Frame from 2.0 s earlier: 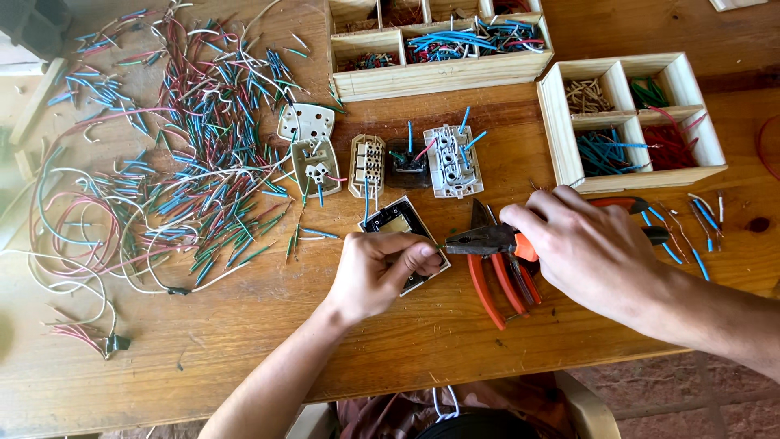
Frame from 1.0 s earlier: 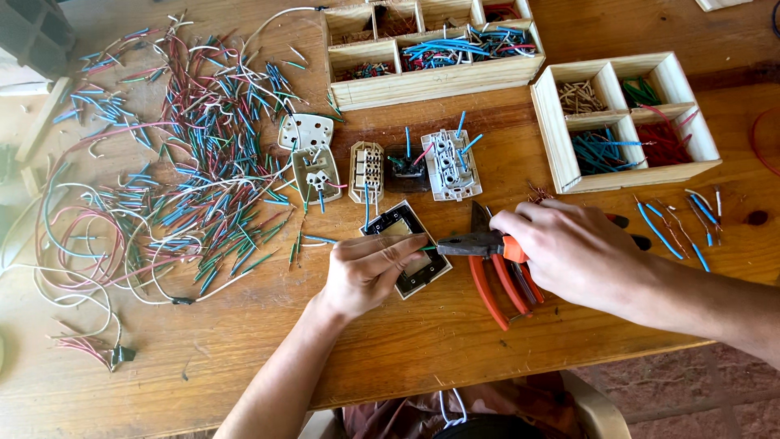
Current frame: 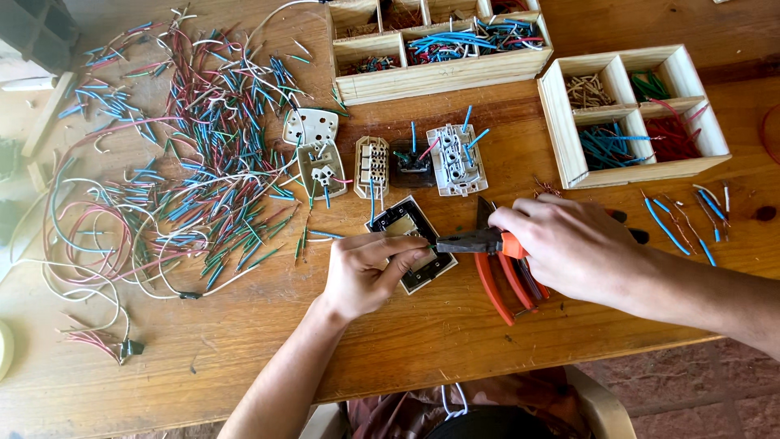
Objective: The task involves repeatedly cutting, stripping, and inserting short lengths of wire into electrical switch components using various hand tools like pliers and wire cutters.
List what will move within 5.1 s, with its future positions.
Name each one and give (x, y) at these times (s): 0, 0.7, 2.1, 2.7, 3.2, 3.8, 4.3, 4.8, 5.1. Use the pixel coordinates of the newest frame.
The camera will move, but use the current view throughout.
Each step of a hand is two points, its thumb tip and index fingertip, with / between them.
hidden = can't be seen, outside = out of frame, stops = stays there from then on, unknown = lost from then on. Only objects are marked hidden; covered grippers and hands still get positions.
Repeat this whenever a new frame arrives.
orange and black combination pliers: (523, 241) (526, 245) (570, 245) stops
black switch plate with white rim: (411, 244) (411, 244) (411, 244) (411, 244) (411, 244) (411, 244) (413, 236) (417, 232) (416, 208)
short green wire: (428, 248) (433, 252) (416, 239) (447, 250) (428, 244) (421, 246) (428, 279) (424, 284) (416, 285)
left hand: (421, 253)/(424, 247) (425, 255)/(428, 261) (414, 243)/(420, 247) (438, 252)/(441, 249) (417, 248)/(423, 244) (416, 259)/(404, 244) (392, 257)/(397, 227) (391, 239)/(391, 225) (382, 262)/(373, 257)
right hand: (543, 242)/(507, 231) (548, 240)/(508, 225) (560, 260)/(571, 235) (471, 258)/(465, 229) (434, 237)/(434, 242) (440, 245)/(441, 242) (449, 277)/(445, 275) (439, 282)/(437, 279) (424, 280)/(417, 274)

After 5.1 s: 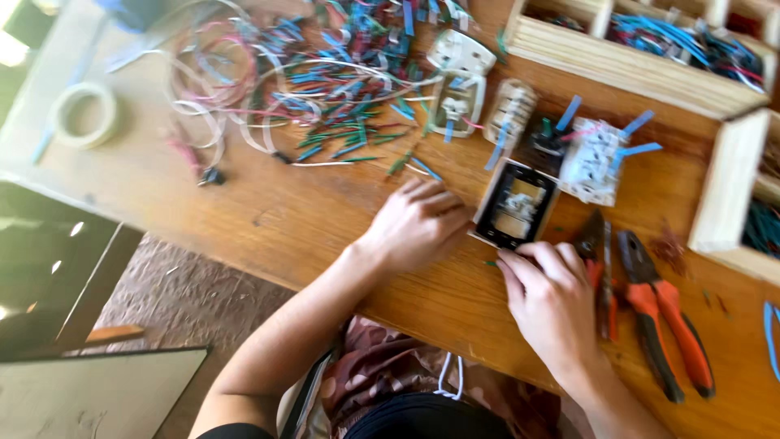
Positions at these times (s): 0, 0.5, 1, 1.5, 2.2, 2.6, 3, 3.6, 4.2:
short red wire: hidden hidden hidden hidden hidden (177, 144) (181, 146) (138, 152) (281, 164)
left hand: (476, 224)/(468, 215) (355, 237)/(353, 229) (190, 176)/(188, 170) (190, 163)/(183, 156) (188, 154)/(184, 152) (181, 162)/(184, 161) (181, 158)/(184, 162) (133, 132)/(141, 139) (290, 162)/(291, 158)
right hand: (502, 261)/(499, 252) (404, 251)/(402, 242) (234, 171)/(240, 172) (202, 139)/(207, 138) (196, 125)/(191, 133) (205, 133)/(197, 137) (205, 133)/(201, 140) (127, 118)/(127, 122) (263, 148)/(265, 142)

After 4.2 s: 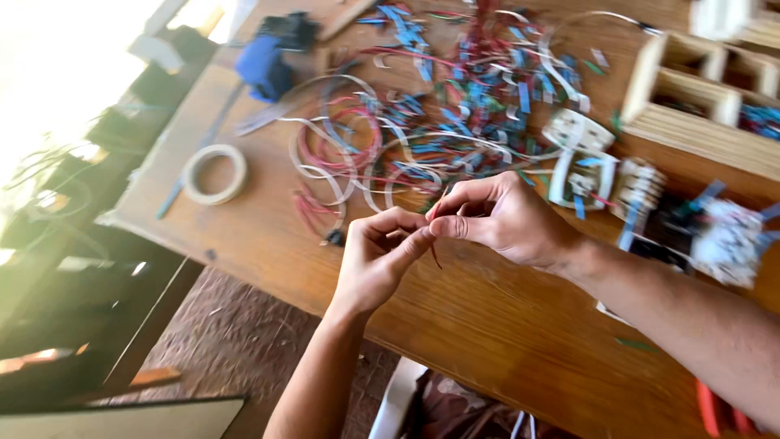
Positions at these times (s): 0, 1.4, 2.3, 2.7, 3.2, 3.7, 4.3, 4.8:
short red wire: (433, 238) outside outside outside outside outside outside outside
left hand: (437, 234)/(436, 230) outside outside outside outside outside outside outside
right hand: (425, 224)/(424, 217) outside outside outside outside outside outside outside

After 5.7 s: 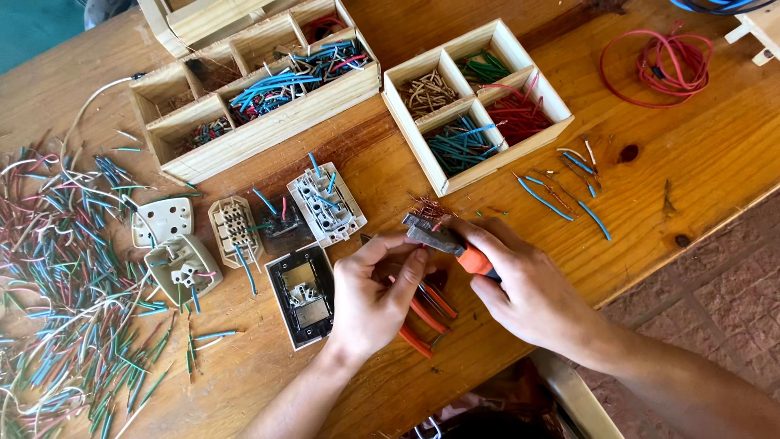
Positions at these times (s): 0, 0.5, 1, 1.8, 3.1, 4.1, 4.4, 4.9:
orange and black combination pliers: (475, 256) (486, 244) (482, 245) (494, 245) (424, 272) (299, 352) stops
orange-handled pruning shears: (408, 302) (408, 302) (408, 302) (408, 302) (408, 302) (371, 277) (371, 289) (376, 312)
short red wire: (424, 245) (422, 245) (419, 246) (424, 236) (341, 267) (287, 260) (291, 262) (302, 284)
left hand: (426, 253)/(429, 243) (419, 251)/(430, 246) (410, 250)/(425, 244) (417, 255)/(430, 243) (341, 285)/(340, 270) (288, 276)/(295, 259) (289, 277)/(293, 261) (302, 301)/(304, 290)
right hand: (481, 270)/(443, 219) (474, 261)/(440, 215) (473, 262)/(460, 231) (485, 249)/(494, 259) (440, 273)/(442, 244) (387, 304)/(352, 269) (384, 325)/(335, 268) (367, 325)/(350, 299)

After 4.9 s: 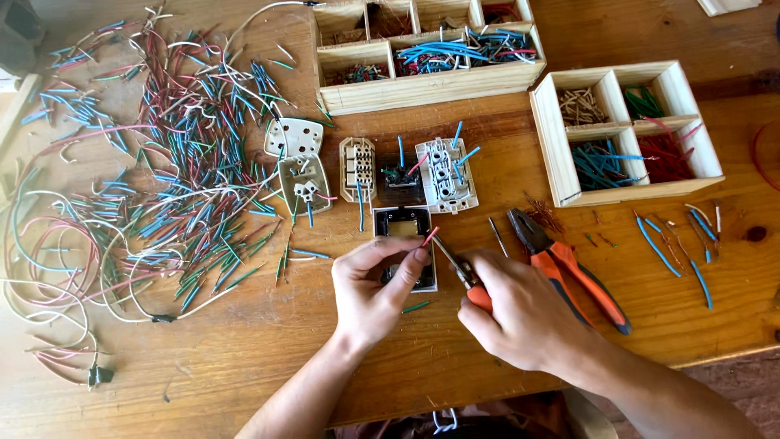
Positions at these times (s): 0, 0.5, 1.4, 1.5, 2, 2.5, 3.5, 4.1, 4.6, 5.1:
orange-handled pruning shears: (477, 290) (473, 286) (472, 285) (471, 285) (471, 295) (488, 298) (498, 297) (505, 294) (513, 291) (506, 294)
short red wire: (428, 239) (431, 238) (433, 238) (433, 238) (429, 248) (477, 353) (446, 288) (449, 274) (449, 266) (446, 262)
left hand: (424, 254)/(426, 245) (425, 251)/(429, 243) (425, 255)/(430, 241) (424, 255)/(429, 241) (419, 260)/(429, 255) (470, 363)/(472, 385) (443, 298)/(451, 300) (449, 291)/(462, 284) (446, 284)/(459, 282) (441, 282)/(454, 272)
right hand: (466, 298)/(454, 270) (463, 293)/(451, 273) (465, 284)/(459, 285) (464, 282)/(458, 283) (460, 291)/(460, 282) (476, 314)/(472, 297) (470, 294)/(469, 267) (489, 289)/(470, 271) (500, 287)/(480, 274) (496, 299)/(476, 275)

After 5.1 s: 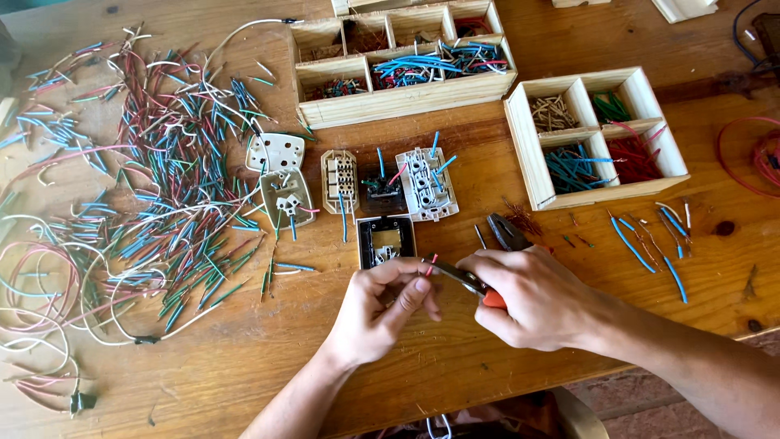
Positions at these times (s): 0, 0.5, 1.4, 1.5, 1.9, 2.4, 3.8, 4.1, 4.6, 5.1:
orange and black combination pliers: (526, 252) (526, 252) (526, 252) (526, 252) (526, 252) (526, 252) (577, 270) (563, 261) (553, 268) (557, 266)
orange-handled pruning shears: (490, 295) (509, 265) (555, 242) (551, 246) (524, 250) (489, 265) (473, 283) stops
short red wire: (430, 267) (438, 281) (442, 286) (443, 285) (434, 276) (425, 265) (465, 259) (458, 273) (451, 283) (454, 279)
left hand: (426, 287)/(438, 277) (435, 298)/(435, 241) (446, 291)/(444, 306) (445, 290)/(452, 303) (436, 287)/(443, 294) (430, 274)/(441, 274) (460, 268)/(464, 257) (447, 279)/(451, 284) (448, 288)/(451, 294) (452, 287)/(456, 277)
right hand: (482, 301)/(461, 278) (498, 277)/(485, 271) (546, 243)/(542, 221) (535, 247)/(532, 232) (507, 248)/(500, 235) (476, 270)/(479, 258) (568, 285)/(548, 252) (577, 263)/(528, 217) (557, 255)/(524, 235) (560, 255)/(530, 235)

